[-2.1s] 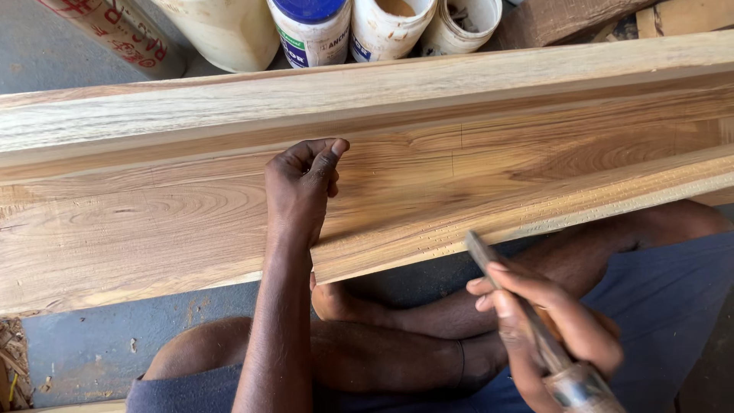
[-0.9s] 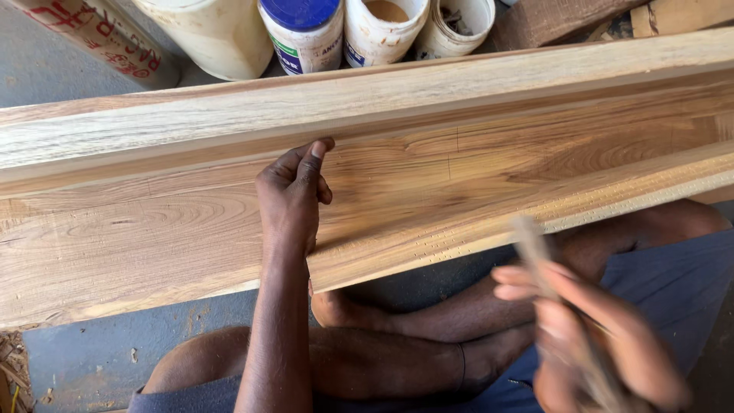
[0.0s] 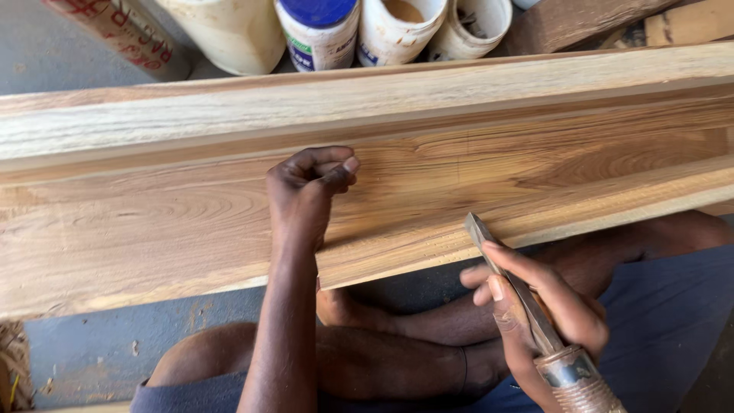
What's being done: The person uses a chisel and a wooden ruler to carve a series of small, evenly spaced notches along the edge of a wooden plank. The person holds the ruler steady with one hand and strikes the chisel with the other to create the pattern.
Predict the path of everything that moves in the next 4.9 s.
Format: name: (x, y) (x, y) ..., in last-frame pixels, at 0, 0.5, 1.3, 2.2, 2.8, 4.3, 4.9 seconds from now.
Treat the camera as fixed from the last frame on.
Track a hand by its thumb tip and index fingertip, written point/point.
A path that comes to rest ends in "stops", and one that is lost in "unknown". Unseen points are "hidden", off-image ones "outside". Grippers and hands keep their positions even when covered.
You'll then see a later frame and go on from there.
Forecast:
chisel with wooden handle: (542, 333) (556, 341) (555, 357) (572, 345) (566, 335) (557, 357) (591, 355)
left hand: (353, 163)/(347, 153) (338, 158)/(338, 146) (342, 158)/(329, 139) (333, 154)/(328, 144) (342, 166)/(330, 146) (338, 153)/(324, 143) (333, 152)/(320, 146)
right hand: (488, 283)/(492, 241) (508, 300)/(503, 259) (506, 316)/(511, 285) (543, 262)/(505, 273) (518, 290)/(517, 252) (516, 319)/(514, 282) (568, 300)/(537, 280)

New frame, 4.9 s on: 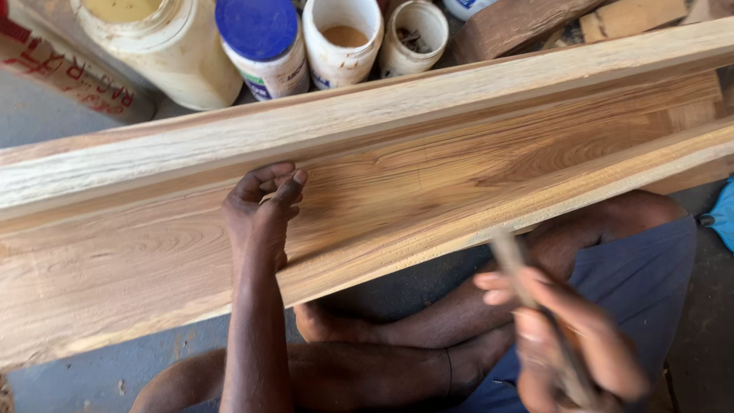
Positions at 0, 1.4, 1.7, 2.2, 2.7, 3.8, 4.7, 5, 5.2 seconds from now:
chisel with wooden handle: (559, 348) (530, 330) (519, 319) (524, 315) (557, 327) (543, 347) (568, 331) (563, 325) (528, 323)
right hand: (533, 296)/(504, 279) (477, 289)/(474, 250) (469, 281)/(466, 242) (472, 273)/(472, 234) (516, 295)/(509, 250) (503, 299)/(500, 263) (513, 294)/(516, 251) (529, 292)/(528, 247) (479, 279)/(476, 241)

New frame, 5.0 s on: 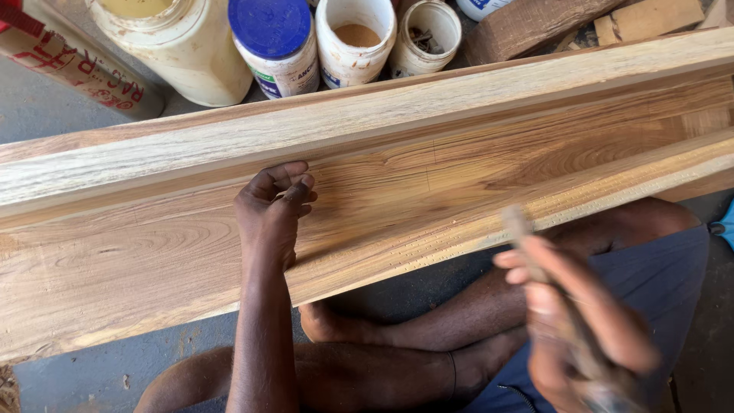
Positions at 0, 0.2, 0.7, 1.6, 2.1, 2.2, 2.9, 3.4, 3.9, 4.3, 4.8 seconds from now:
chisel with wooden handle: (577, 333) (540, 329) (546, 325) (606, 341) (552, 338) (561, 340) (556, 337) (586, 336) (588, 338) (586, 336) (551, 327)
left hand: (310, 177)/(303, 169) (313, 181)/(307, 166) (316, 184)/(311, 169) (314, 188)/(299, 174) (308, 180)/(297, 163) (305, 181)/(298, 164) (302, 176)/(291, 166) (304, 172)/(289, 171) (292, 171)/(296, 166) (297, 168)/(300, 170) (312, 178)/(300, 170)
right hand: (543, 298)/(543, 253) (490, 283)/(488, 244) (492, 272)/(496, 233) (551, 303)/(554, 254) (509, 307)/(502, 266) (515, 300)/(509, 257) (505, 294)/(498, 256) (546, 287)/(538, 246) (549, 296)/(554, 251) (547, 282)/(538, 238) (499, 281)/(500, 236)

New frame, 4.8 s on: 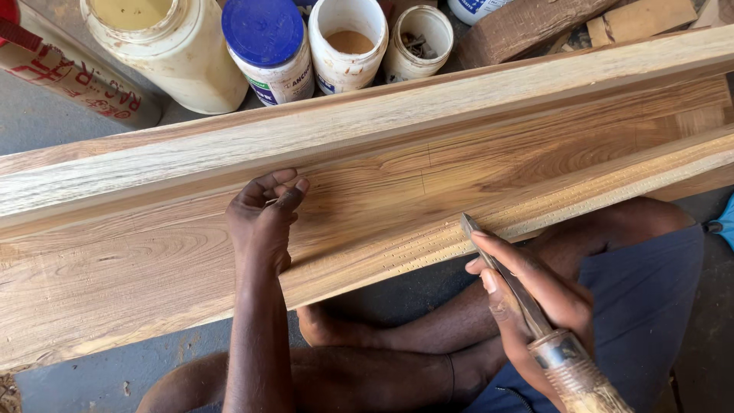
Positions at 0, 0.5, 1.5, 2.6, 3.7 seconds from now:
chisel with wooden handle: (539, 324) (559, 322) (546, 330) (568, 344) (552, 314)
right hand: (487, 279)/(487, 235) (502, 264)/(505, 221) (492, 289)/(491, 244) (525, 297)/(520, 244) (494, 268)/(492, 224)

